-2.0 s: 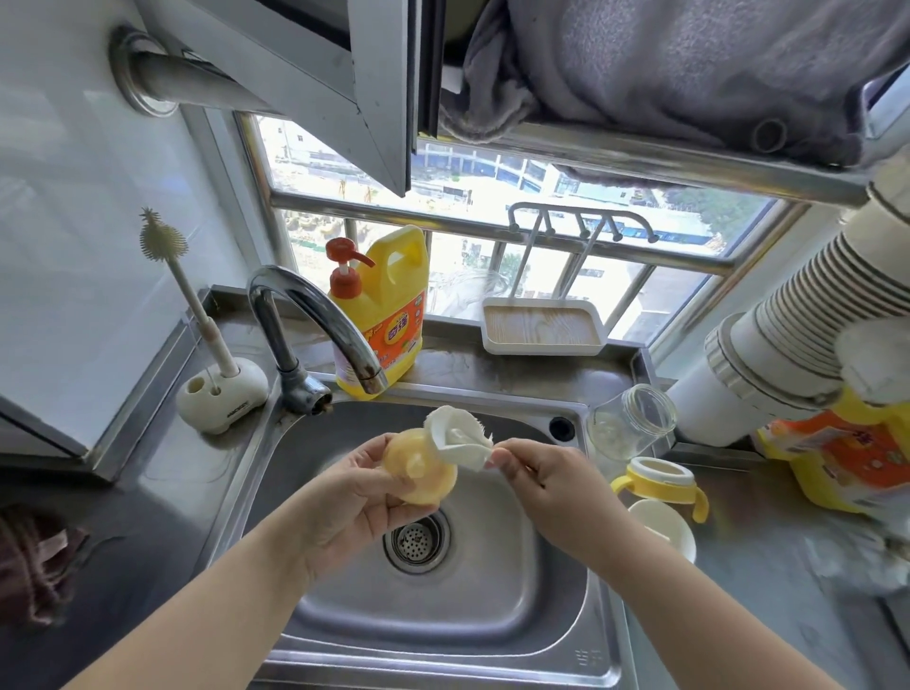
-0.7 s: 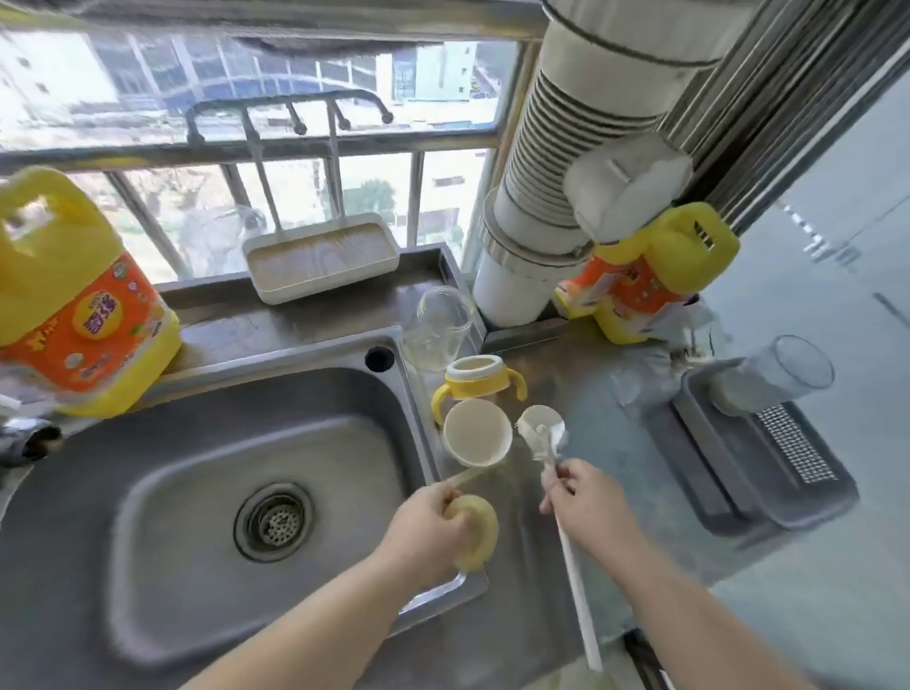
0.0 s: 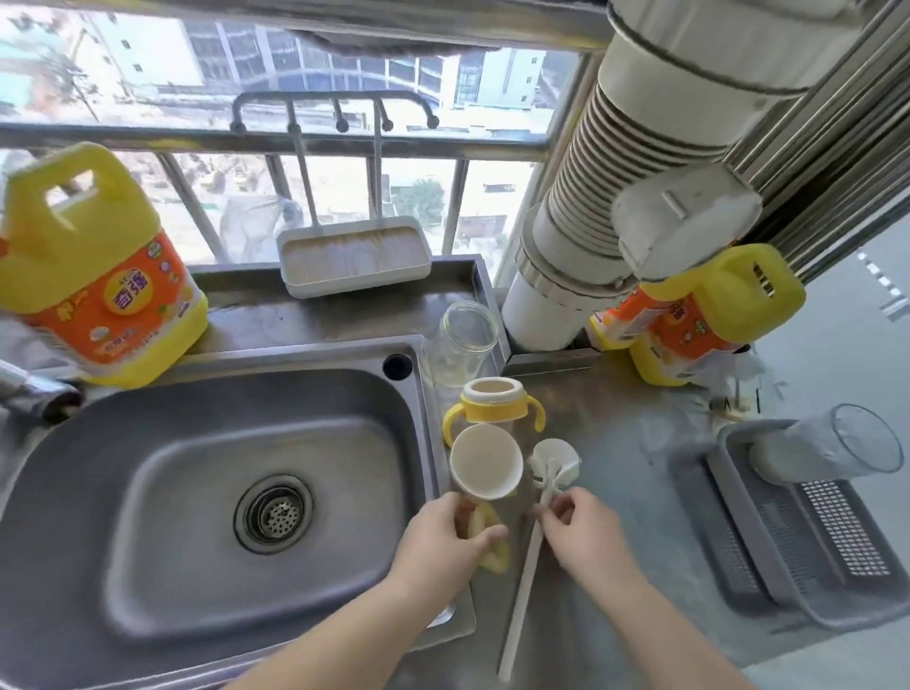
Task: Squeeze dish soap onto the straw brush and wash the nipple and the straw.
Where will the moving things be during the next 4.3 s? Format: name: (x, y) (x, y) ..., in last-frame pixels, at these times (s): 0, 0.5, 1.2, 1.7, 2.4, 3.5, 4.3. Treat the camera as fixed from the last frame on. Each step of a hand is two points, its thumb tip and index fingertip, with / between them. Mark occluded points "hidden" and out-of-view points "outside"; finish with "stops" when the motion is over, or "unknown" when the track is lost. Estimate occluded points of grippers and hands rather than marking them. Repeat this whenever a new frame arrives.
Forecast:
thin wire straw brush: hidden hidden hidden outside (24, 255) (13, 242) (11, 255)
left hand: (505, 525)/(487, 513) (133, 500)/(119, 500) outside outside outside outside outside
right hand: (536, 505)/(552, 521) (215, 442)/(198, 433) outside outside (42, 265)/(11, 257) (28, 243)/(7, 258) (28, 253)/outside

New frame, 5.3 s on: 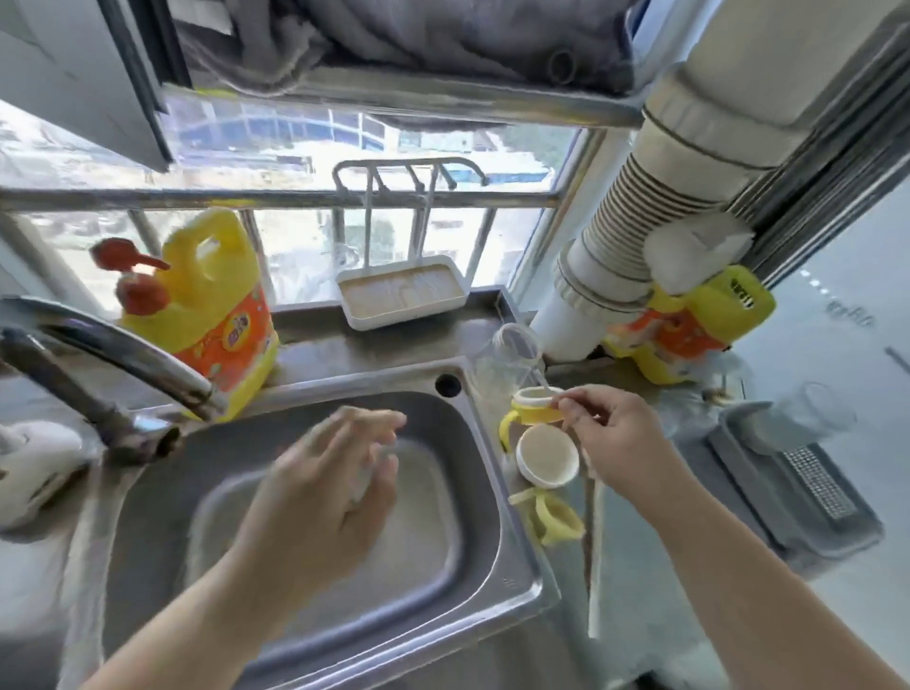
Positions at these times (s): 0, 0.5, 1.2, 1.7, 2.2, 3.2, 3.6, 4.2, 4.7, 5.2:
thin wire straw brush: (557, 398) (632, 467) (575, 467) (364, 460) (321, 472) (333, 439) (325, 455) (344, 427) stops
translucent yellowish straw: (525, 495) (524, 497) (481, 500) (332, 501) (235, 505) (277, 482) (288, 472) (291, 471) stops
left hand: (393, 459)/(408, 425) (514, 505)/(511, 487) (450, 524)/(459, 524) (352, 493)/(354, 497) (253, 507)/(267, 492) (282, 485)/(283, 501) (286, 467)/(299, 479) (288, 472)/(304, 483) (290, 471)/(285, 488) (299, 463)/(312, 463)
right hand: (557, 400)/(544, 405) (635, 472)/(635, 477) (551, 466)/(545, 463) (349, 482)/(345, 496) (331, 465)/(320, 478) (338, 425)/(342, 434) (337, 438)/(346, 459) (352, 409)/(353, 416) (362, 409)/(359, 418) (351, 410)/(349, 415)

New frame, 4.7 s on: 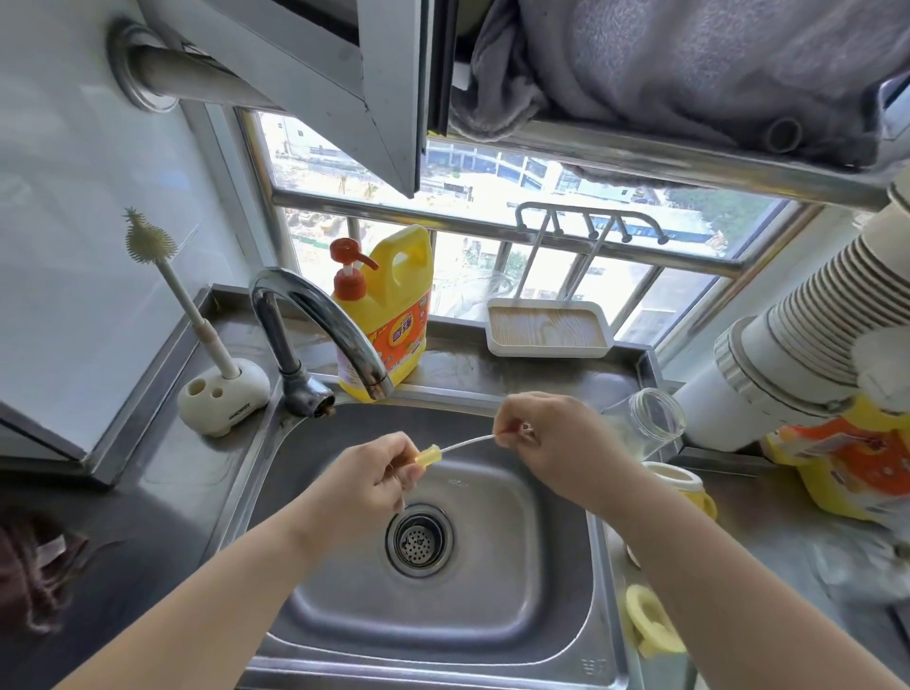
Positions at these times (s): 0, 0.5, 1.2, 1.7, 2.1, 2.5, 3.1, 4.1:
thin wire straw brush: (478, 440) (475, 442) (466, 451) (472, 456) (483, 451) (476, 463) (494, 455) (488, 458)
translucent yellowish straw: (424, 458) (430, 461) (438, 462) (442, 467) (433, 467) (445, 472) (444, 473) (456, 471)
left hand: (419, 466)/(413, 479) (435, 462)/(441, 465) (449, 465)/(447, 471) (440, 468)/(440, 480) (439, 463)/(430, 471) (439, 473)/(439, 488) (438, 477)/(437, 491) (436, 474)/(458, 478)
right hand: (495, 431)/(491, 439) (486, 429)/(483, 433) (476, 436)/(475, 442) (479, 441)/(477, 446) (493, 436)/(491, 443) (486, 450)/(482, 454) (510, 440)/(507, 447) (493, 447)/(497, 455)

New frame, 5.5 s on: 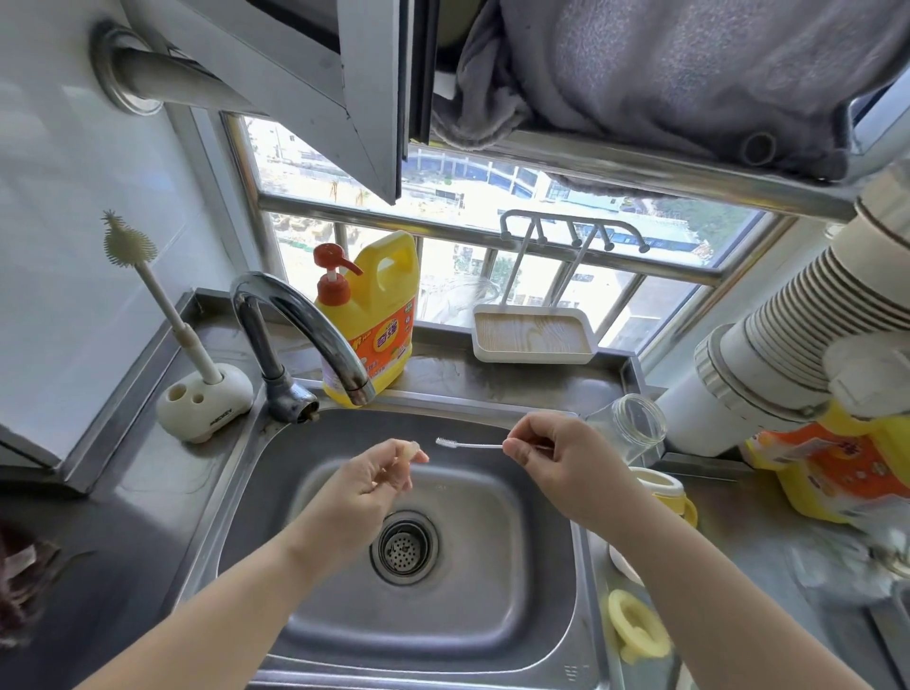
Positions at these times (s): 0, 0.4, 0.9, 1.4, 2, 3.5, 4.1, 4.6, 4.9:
thin wire straw brush: (488, 447) (483, 455) (491, 443) (490, 448) (455, 467) (487, 463) (485, 466) (499, 467) (500, 481)
translucent yellowish straw: (404, 455) (420, 460) (423, 464) (421, 459) (434, 476) (442, 479) (446, 481) (453, 484) (469, 501)
left hand: (410, 460)/(429, 465) (421, 466)/(427, 469) (426, 467)/(431, 480) (428, 461)/(439, 467) (425, 476)/(424, 497) (420, 484)/(429, 494) (433, 485)/(426, 498) (427, 495)/(438, 496) (450, 519)/(440, 510)
right hand: (504, 441)/(509, 456) (498, 446)/(501, 454) (508, 437)/(509, 444) (506, 444)/(507, 453) (462, 455)/(464, 466) (500, 437)/(510, 461) (489, 449)/(501, 475) (508, 446)/(518, 477) (503, 460)/(515, 488)

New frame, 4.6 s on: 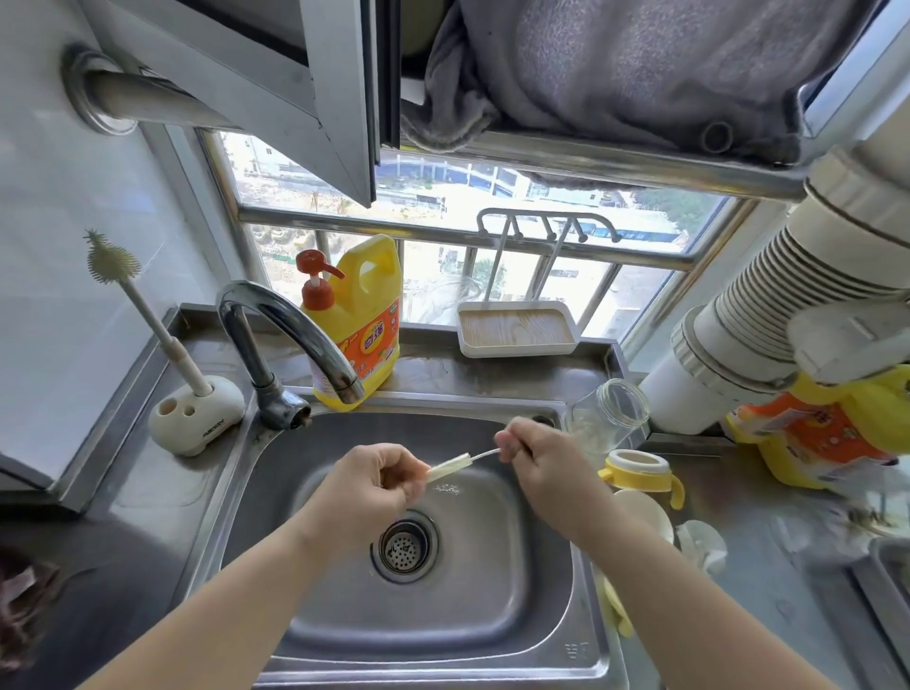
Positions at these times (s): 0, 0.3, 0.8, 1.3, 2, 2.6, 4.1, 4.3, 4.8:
yellow bottle nipple: (617, 606) (617, 606) (617, 606) (617, 606) (617, 606) (617, 606) (373, 488) (369, 484) (386, 494)
thin wire straw brush: (488, 454) (489, 467) (529, 487) (568, 506) (732, 599) (715, 588) (444, 470) (429, 471) (421, 471)
translucent yellowish straw: (442, 469) (465, 485) (534, 496) (609, 515) (713, 609) (729, 638) (563, 595) stops
left hand: (420, 487)/(430, 486) (443, 507)/(433, 500) (487, 492)/(492, 508) (538, 508)/(534, 526) (604, 605)/(634, 600) (628, 649)/(620, 615) (365, 476)/(385, 454) (370, 471)/(382, 454) (406, 492)/(409, 484)
right hand: (494, 433)/(507, 462) (491, 447)/(504, 473) (519, 461)/(529, 490) (575, 486)/(585, 516) (770, 611)/(761, 637) (740, 591)/(741, 621) (460, 471)/(454, 481) (445, 468)/(440, 477) (430, 456)/(426, 463)

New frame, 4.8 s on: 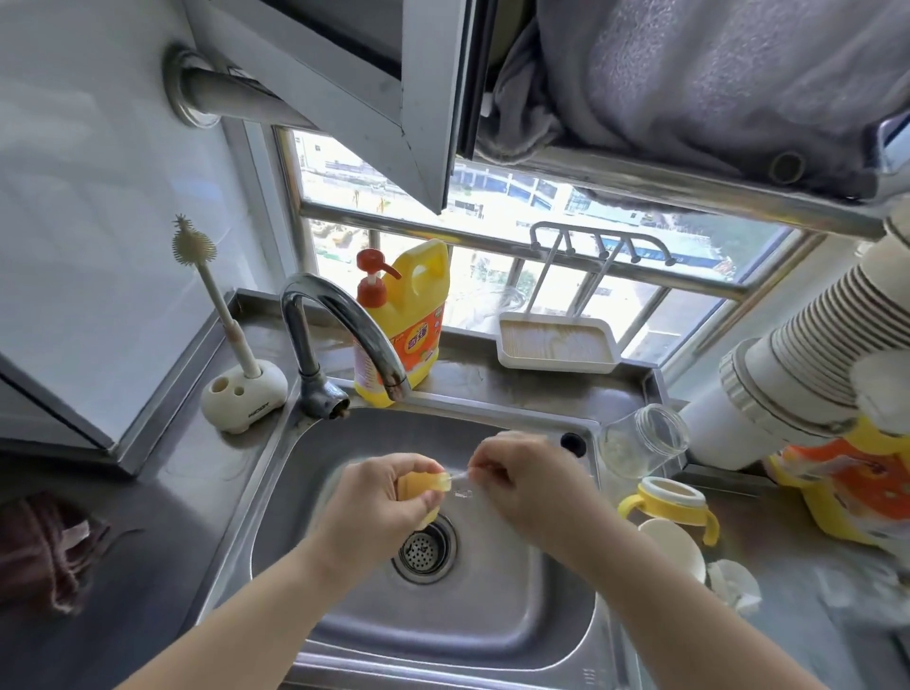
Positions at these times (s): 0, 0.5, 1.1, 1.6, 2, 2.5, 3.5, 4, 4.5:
yellow bottle nipple: (422, 494) (431, 496) (432, 497) (433, 492) (432, 485) (442, 492) (451, 474) (448, 470) (461, 477)
thin wire straw brush: (461, 475) (470, 475) (493, 463) (502, 459) (514, 468) (514, 467) (488, 473) (485, 471) (497, 473)
left hand: (443, 494)/(449, 486) (460, 496)/(454, 484) (453, 493)/(455, 484) (454, 489)/(457, 478) (459, 486)/(460, 473) (469, 485)/(472, 478) (473, 480)/(479, 478) (471, 479)/(475, 481) (483, 485)/(488, 483)
right hand: (471, 461)/(466, 467) (482, 464)/(480, 476) (506, 451)/(506, 462) (513, 451)/(516, 463) (532, 464)/(532, 474) (527, 461)/(529, 471) (492, 462)/(491, 473) (488, 460)/(489, 471) (503, 467)/(503, 476)

